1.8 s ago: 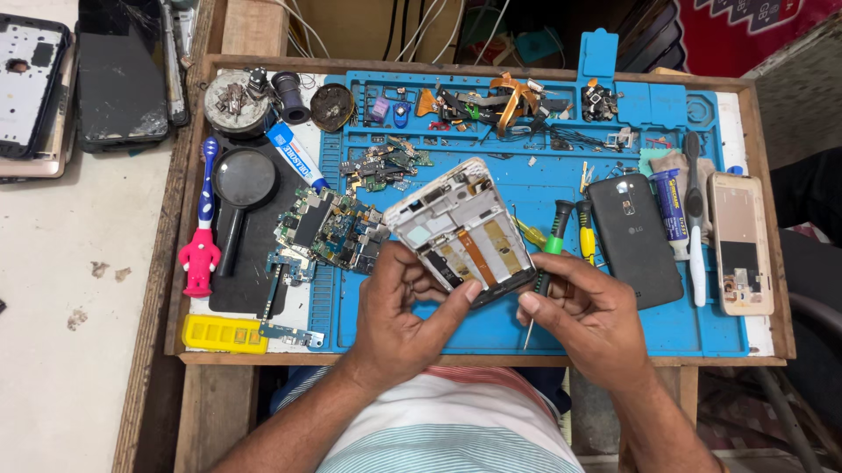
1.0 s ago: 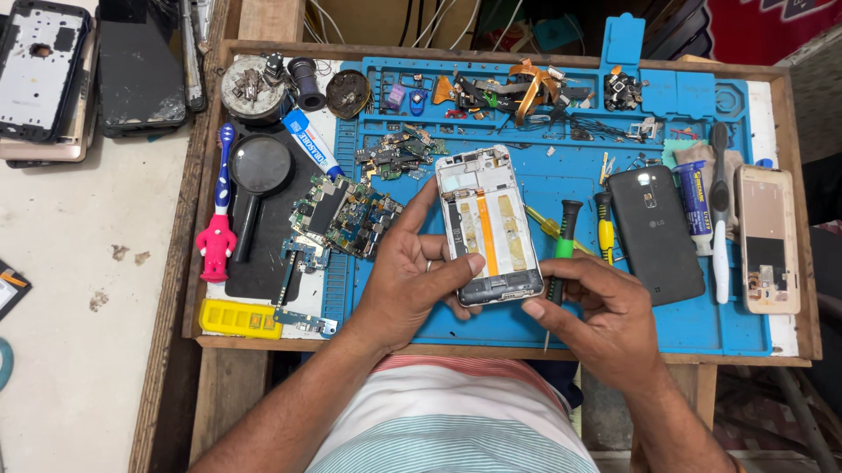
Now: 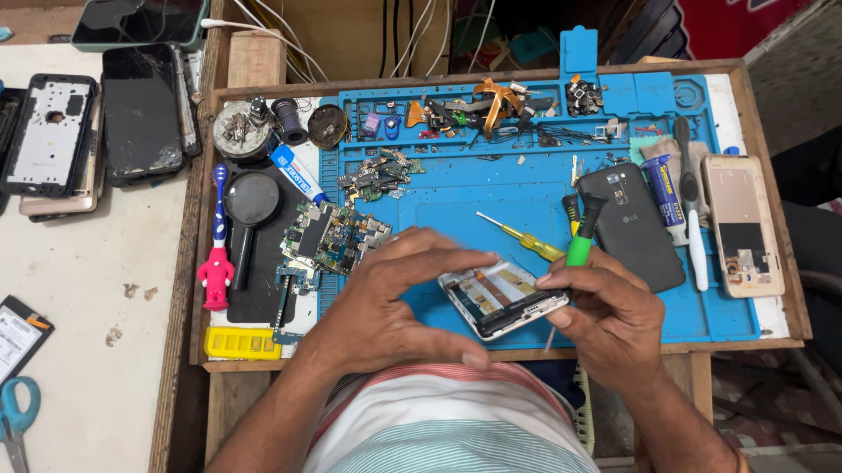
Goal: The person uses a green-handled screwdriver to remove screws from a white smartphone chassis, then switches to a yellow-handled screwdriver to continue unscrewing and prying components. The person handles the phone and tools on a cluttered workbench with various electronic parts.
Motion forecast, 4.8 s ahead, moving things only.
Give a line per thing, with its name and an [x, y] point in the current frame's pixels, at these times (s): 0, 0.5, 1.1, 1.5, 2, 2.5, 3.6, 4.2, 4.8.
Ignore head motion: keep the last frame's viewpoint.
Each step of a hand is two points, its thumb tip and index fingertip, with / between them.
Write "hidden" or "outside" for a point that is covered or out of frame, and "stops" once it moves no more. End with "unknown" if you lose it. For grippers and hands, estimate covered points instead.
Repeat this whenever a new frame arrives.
white smartphone chassis: [500, 297] [487, 294] [506, 310] [507, 308] [512, 309] [517, 306] [524, 289] [530, 307] [509, 300]
green and black screwdriver: [576, 258] [659, 249] [673, 388] [677, 388] [674, 386] [686, 306] [665, 355] [608, 229] [674, 322]
left hand: [486, 368]/[493, 259] [520, 362]/[520, 247] [537, 346]/[522, 269] [534, 348]/[522, 267] [536, 347]/[529, 270] [538, 342]/[543, 264] [541, 321]/[542, 245] [551, 339]/[552, 264] [539, 331]/[525, 251]
right hand: [558, 315]/[551, 281] [607, 290]/[623, 240] [694, 382]/[619, 354] [582, 374]/[689, 399] [587, 371]/[654, 355] [600, 319]/[635, 297] [582, 322]/[588, 322] [589, 274]/[592, 242] [599, 303]/[816, 288]

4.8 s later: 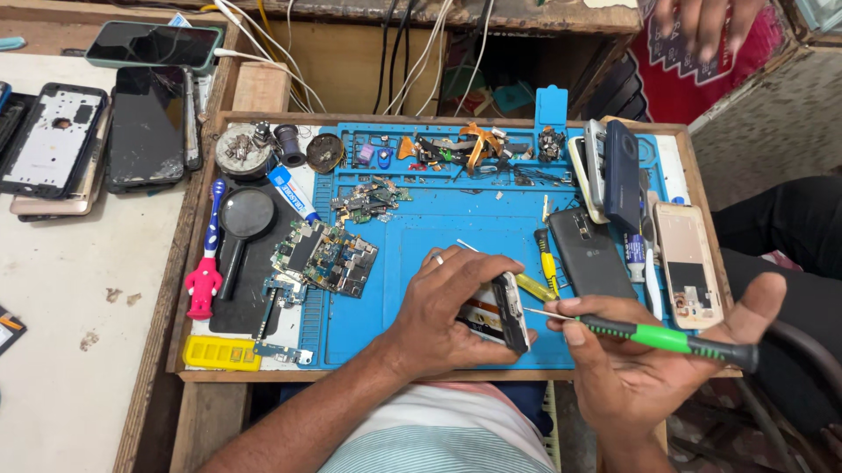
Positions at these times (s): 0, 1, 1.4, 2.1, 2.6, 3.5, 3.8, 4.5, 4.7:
white smartphone chassis: [499, 313] [503, 319] [504, 339] [508, 334] [514, 322] [501, 318] [503, 338] [496, 319] [496, 321]
green and black screwdriver: [645, 335] [636, 402] [645, 419] [647, 365] [655, 372] [602, 415] [637, 316] [633, 366] [652, 384]
left hand: [525, 343]/[514, 267] [526, 346]/[517, 274] [529, 361]/[520, 298] [528, 366]/[529, 295] [524, 364]/[539, 276] [508, 345]/[543, 284] [501, 376]/[547, 309] [497, 346]/[537, 288] [494, 351]/[538, 289]
right hand: [579, 317]/[760, 305] [561, 353]/[643, 377] [555, 374]/[602, 377] [578, 356]/[623, 355] [582, 351]/[602, 346] [531, 365]/[556, 362] [569, 343]/[581, 329] [549, 344]/[567, 338] [563, 346]/[585, 336]

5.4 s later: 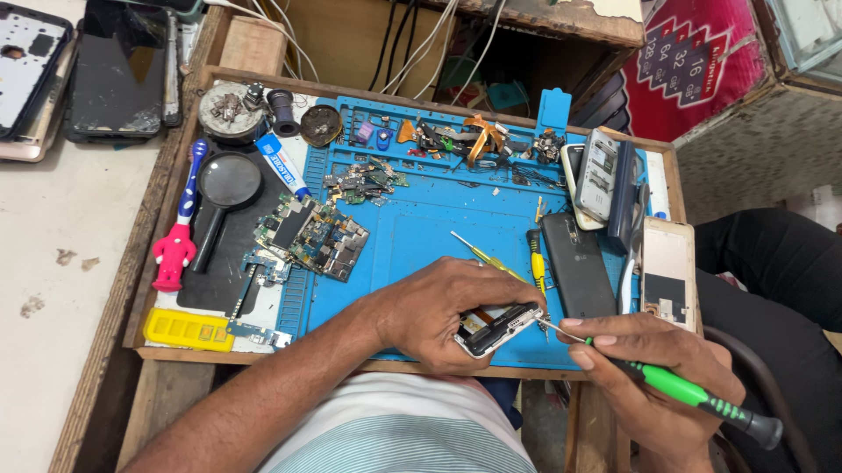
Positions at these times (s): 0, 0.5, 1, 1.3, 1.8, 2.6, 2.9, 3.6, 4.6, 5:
white smartphone chassis: [496, 327] [503, 346] [499, 342] [499, 342] [501, 344] [502, 334] [502, 333] [490, 333] [488, 315] [489, 327]
green and black screwdriver: [660, 378] [655, 349] [689, 362] [676, 361] [670, 361] [641, 404] [601, 423] [648, 335] [649, 349] [630, 431]
left hand: [492, 368]/[536, 303] [493, 371]/[540, 327] [491, 371]/[540, 318] [492, 375]/[541, 318] [494, 375]/[544, 321] [490, 374]/[540, 309] [503, 374]/[539, 308] [485, 368]/[534, 311] [477, 338]/[520, 307] [483, 362]/[521, 318]
right hand: [582, 339]/[607, 338] [597, 360]/[594, 345] [610, 347]/[628, 341] [600, 350]/[617, 343] [586, 351]/[600, 337] [563, 355]/[560, 334] [547, 358]/[574, 361] [595, 334]/[613, 320] [581, 331]/[602, 325] [557, 385]/[592, 375]

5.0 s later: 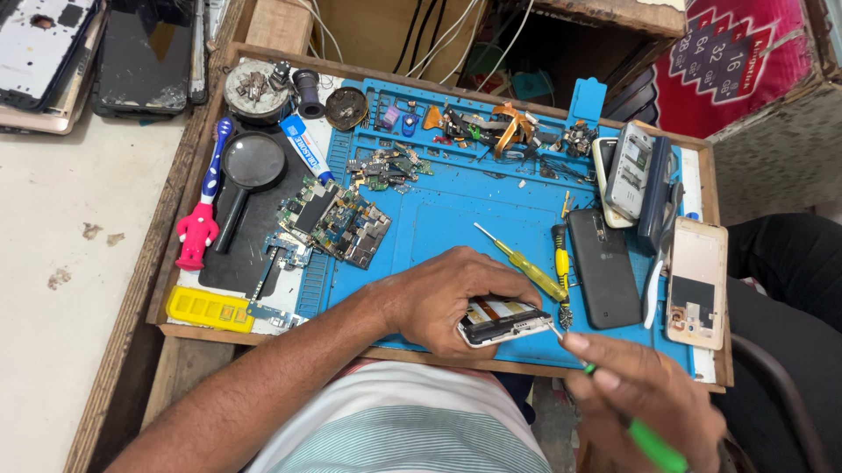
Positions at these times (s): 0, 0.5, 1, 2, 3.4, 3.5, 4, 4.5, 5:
white smartphone chassis: [504, 319] [505, 322] [504, 337] [499, 310] [483, 261] [472, 258] [471, 246] [474, 243] [459, 247]
green and black screwdriver: [642, 434] [639, 436] [646, 359] [645, 350] [625, 337] [620, 331] [610, 325] [594, 301] [525, 297]
left hand: [496, 354]/[537, 313] [504, 363]/[538, 311] [493, 368]/[533, 323] [492, 339]/[535, 302] [501, 350]/[510, 263] [511, 351]/[513, 265] [475, 329]/[495, 297] [458, 337]/[460, 303] [446, 322]/[449, 311]
right hand: [569, 382]/[607, 375] [566, 395]/[596, 377] [573, 362]/[586, 346] [570, 337]/[587, 324] [577, 330]/[603, 317] [576, 327]/[599, 311] [577, 325]/[595, 298] [564, 320]/[614, 265] [506, 314]/[546, 260]

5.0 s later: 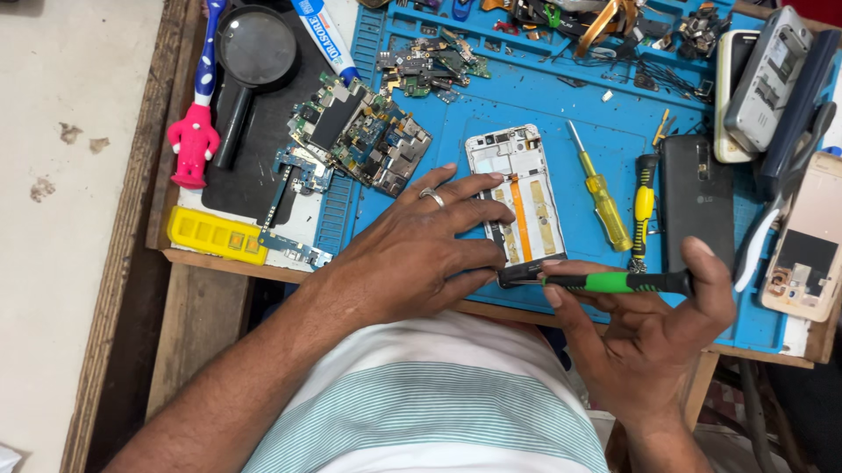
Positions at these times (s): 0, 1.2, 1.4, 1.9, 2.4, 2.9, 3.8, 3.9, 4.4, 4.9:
white smartphone chassis: [517, 205] [528, 202] [528, 202] [528, 202] [528, 202] [520, 172] [507, 169] stops
green and black screwdriver: [597, 282] [562, 273] [553, 280] [570, 269] [649, 267] [576, 246] stops
yellow and black screwdriver: [643, 210] [643, 210] [643, 210] [643, 210] [643, 210] [635, 225] [641, 219] [678, 223] [632, 239] [600, 252]
left hand: [488, 286]/[492, 273] [493, 280]/[497, 264] [492, 278]/[496, 263] [496, 288]/[498, 264] [514, 279]/[497, 237] [507, 259]/[497, 225] [507, 269]/[503, 219] [520, 278]/[516, 230] [555, 321]/[547, 301] [548, 312]/[531, 299]
right hand: [560, 285]/[630, 233] [542, 287]/[618, 242] [525, 289]/[600, 246] [537, 284]/[628, 234] [627, 270]/[723, 182] [644, 246]/[661, 222] [642, 247]/[658, 219] [675, 256]/[694, 203] [605, 261]/[722, 185] [581, 271]/[691, 201]

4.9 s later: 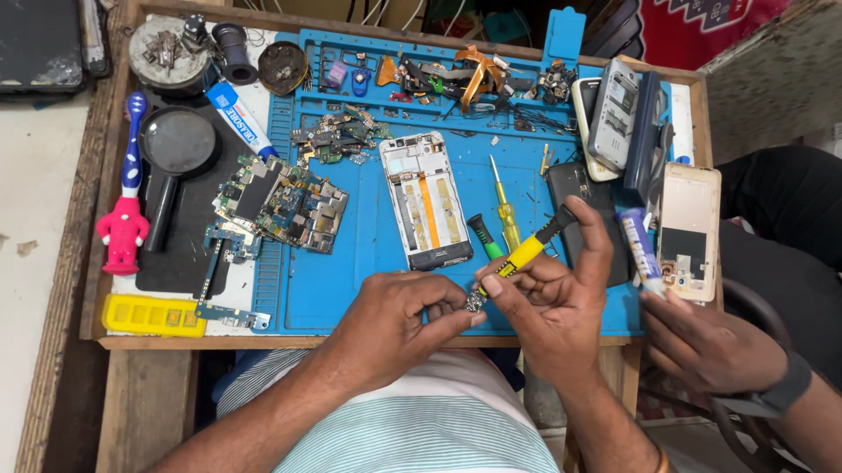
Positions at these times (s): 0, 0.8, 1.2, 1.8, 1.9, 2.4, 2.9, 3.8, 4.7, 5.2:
yellow and black screwdriver: [518, 260] [448, 237] [433, 244] [427, 252] [433, 251] [426, 250] [428, 240] [412, 259] [419, 270] [419, 274]
left hand: [476, 323]/[461, 314] [403, 286]/[405, 259] [403, 285]/[402, 258] [401, 285]/[403, 258] [402, 285]/[404, 258] [402, 291]/[402, 259] [401, 290]/[404, 258] [402, 292]/[406, 256] [450, 290]/[464, 251] [466, 295]/[460, 252]
right hand: [496, 280]/[570, 204] [452, 245]/[507, 188] [442, 249]/[487, 205] [435, 259]/[486, 231] [443, 258]/[500, 227] [441, 259]/[479, 216] [437, 260]/[481, 207] [423, 272]/[457, 232] [458, 314]/[471, 241] [464, 319]/[479, 248]

